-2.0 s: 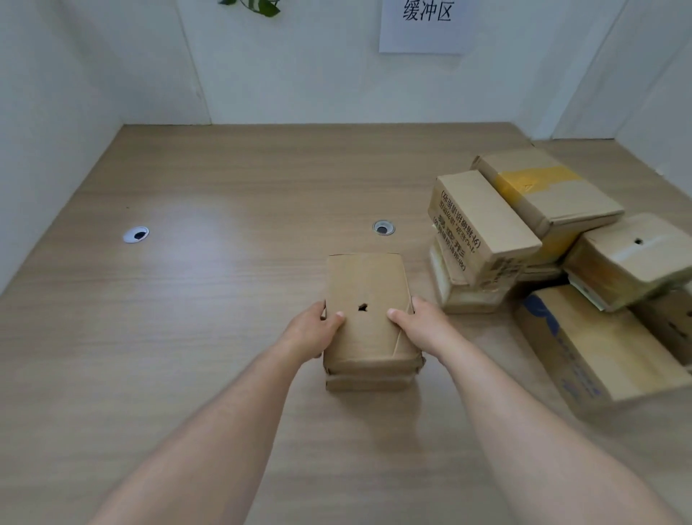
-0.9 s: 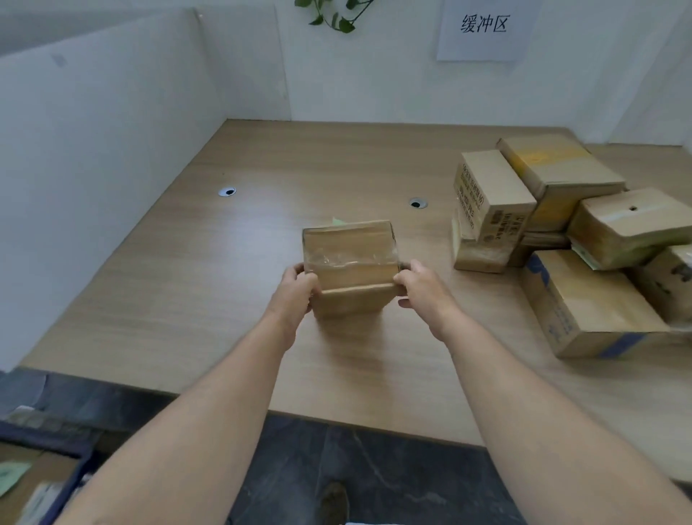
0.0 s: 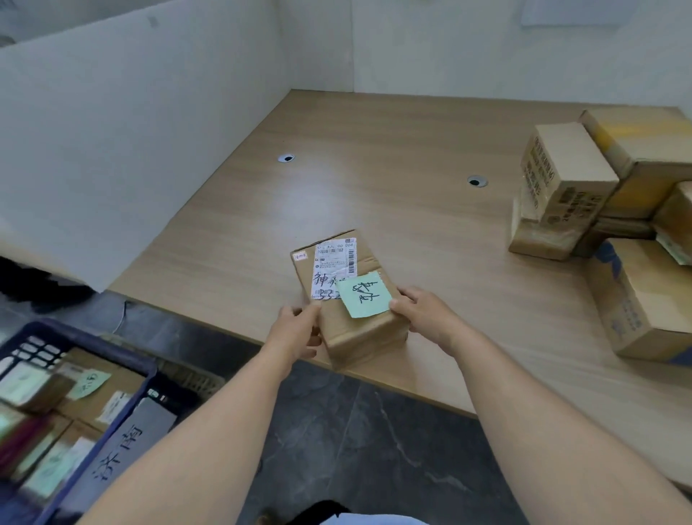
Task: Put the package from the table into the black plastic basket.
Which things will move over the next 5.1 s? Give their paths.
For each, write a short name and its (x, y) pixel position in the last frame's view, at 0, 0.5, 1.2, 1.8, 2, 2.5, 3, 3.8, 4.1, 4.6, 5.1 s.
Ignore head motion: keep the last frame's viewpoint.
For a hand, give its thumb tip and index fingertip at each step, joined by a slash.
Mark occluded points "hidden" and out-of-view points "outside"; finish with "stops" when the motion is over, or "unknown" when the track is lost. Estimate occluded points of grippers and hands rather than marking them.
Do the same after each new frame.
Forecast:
cardboard box with small hole and green note: (348, 294) (319, 283) (158, 328) outside outside outside outside outside outside outside outside
left hand: (318, 302)/(309, 311) (278, 295)/(267, 281) (159, 375)/(114, 335) outside outside outside outside outside outside outside outside
right hand: (389, 300)/(384, 288) (370, 293)/(396, 256) (242, 330)/(221, 290) outside outside outside outside outside outside outside outside

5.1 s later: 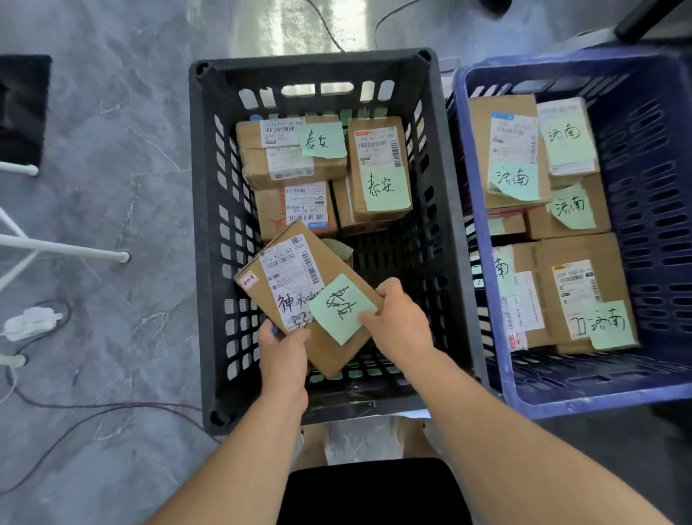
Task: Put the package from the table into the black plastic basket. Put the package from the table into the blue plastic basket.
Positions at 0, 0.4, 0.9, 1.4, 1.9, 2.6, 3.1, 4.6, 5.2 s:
cardboard box with small hole and green note: (309, 298) (339, 284) (368, 289) (355, 296) (295, 293) (286, 303) stops
left hand: (305, 331)/(286, 312) (323, 324)/(309, 282) (343, 329)/(333, 279) (330, 331)/(320, 288) (287, 330)/(268, 298) (284, 348)/(257, 306) (352, 353)/(333, 274) unknown
right hand: (362, 312)/(377, 296) (394, 316)/(406, 283) (413, 331)/(417, 286) (400, 338)/(400, 291) (343, 341)/(340, 294) (338, 356)/(326, 319) (425, 355)/(429, 312) unknown

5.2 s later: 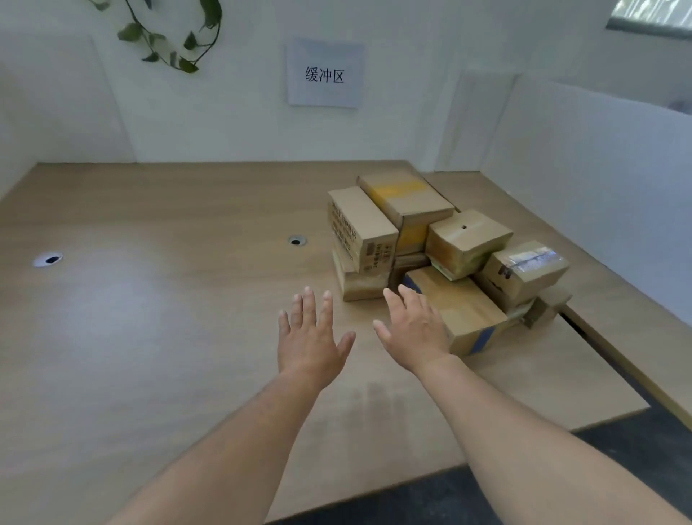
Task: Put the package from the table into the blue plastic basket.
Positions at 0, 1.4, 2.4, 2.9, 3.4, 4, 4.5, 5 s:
narrow cardboard box with black print: (362, 228) (350, 252) (122, 469) outside hidden hidden outside outside
left hand: (349, 326)/(322, 287) (348, 278)/(336, 253) (25, 424)/(31, 464) outside unknown
right hand: (375, 316)/(387, 284) (365, 268)/(365, 242) (74, 428)/(119, 423) outside outside outside outside outside

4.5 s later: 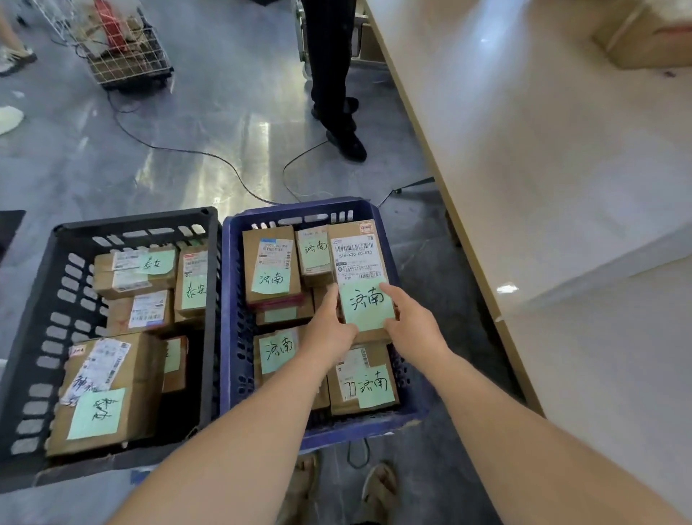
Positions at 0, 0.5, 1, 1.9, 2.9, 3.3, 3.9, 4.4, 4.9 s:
narrow cardboard box with black print: (361, 279) (358, 241) (352, 248) (357, 253) stops
left hand: (351, 326)/(339, 277) (353, 273)/(347, 237) (344, 280)/(337, 252) (388, 363)/(390, 304) unknown
right hand: (388, 318)/(383, 280) (381, 269)/(376, 240) (368, 277)/(368, 259) (414, 366)/(440, 328) unknown

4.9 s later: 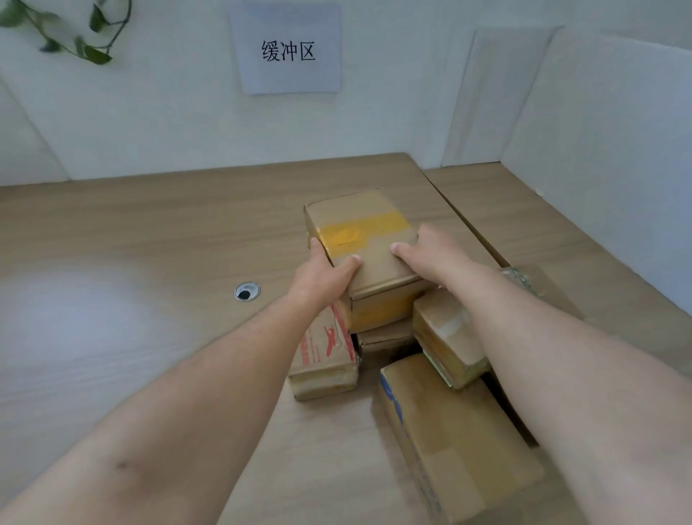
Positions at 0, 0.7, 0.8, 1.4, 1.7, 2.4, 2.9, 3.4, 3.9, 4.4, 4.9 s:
cardboard box with yellow tape: (365, 254) (269, 329) (247, 364) outside outside hidden hidden hidden hidden outside outside
left hand: (356, 253)/(322, 238) (239, 370)/(191, 329) (209, 394)/(163, 375) outside unknown
right hand: (393, 243)/(411, 247) (285, 342)/(315, 301) (263, 363)/(302, 324) outside/(115, 496) outside unknown

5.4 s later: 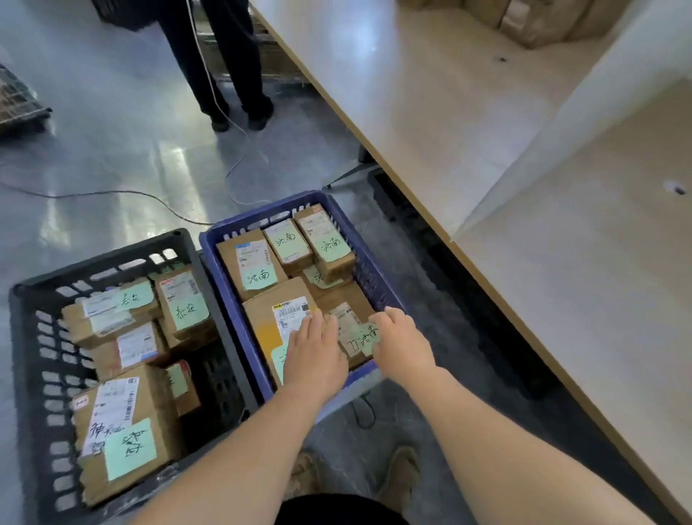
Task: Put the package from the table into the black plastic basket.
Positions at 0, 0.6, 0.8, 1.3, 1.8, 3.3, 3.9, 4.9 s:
left hand: (339, 344)/(329, 307) (521, 405)/(509, 345) (632, 488)/(616, 413) outside outside outside outside outside/(618, 410)
right hand: (379, 339)/(372, 315) (549, 422)/(568, 373) (666, 508)/(690, 453) outside outside outside outside outside

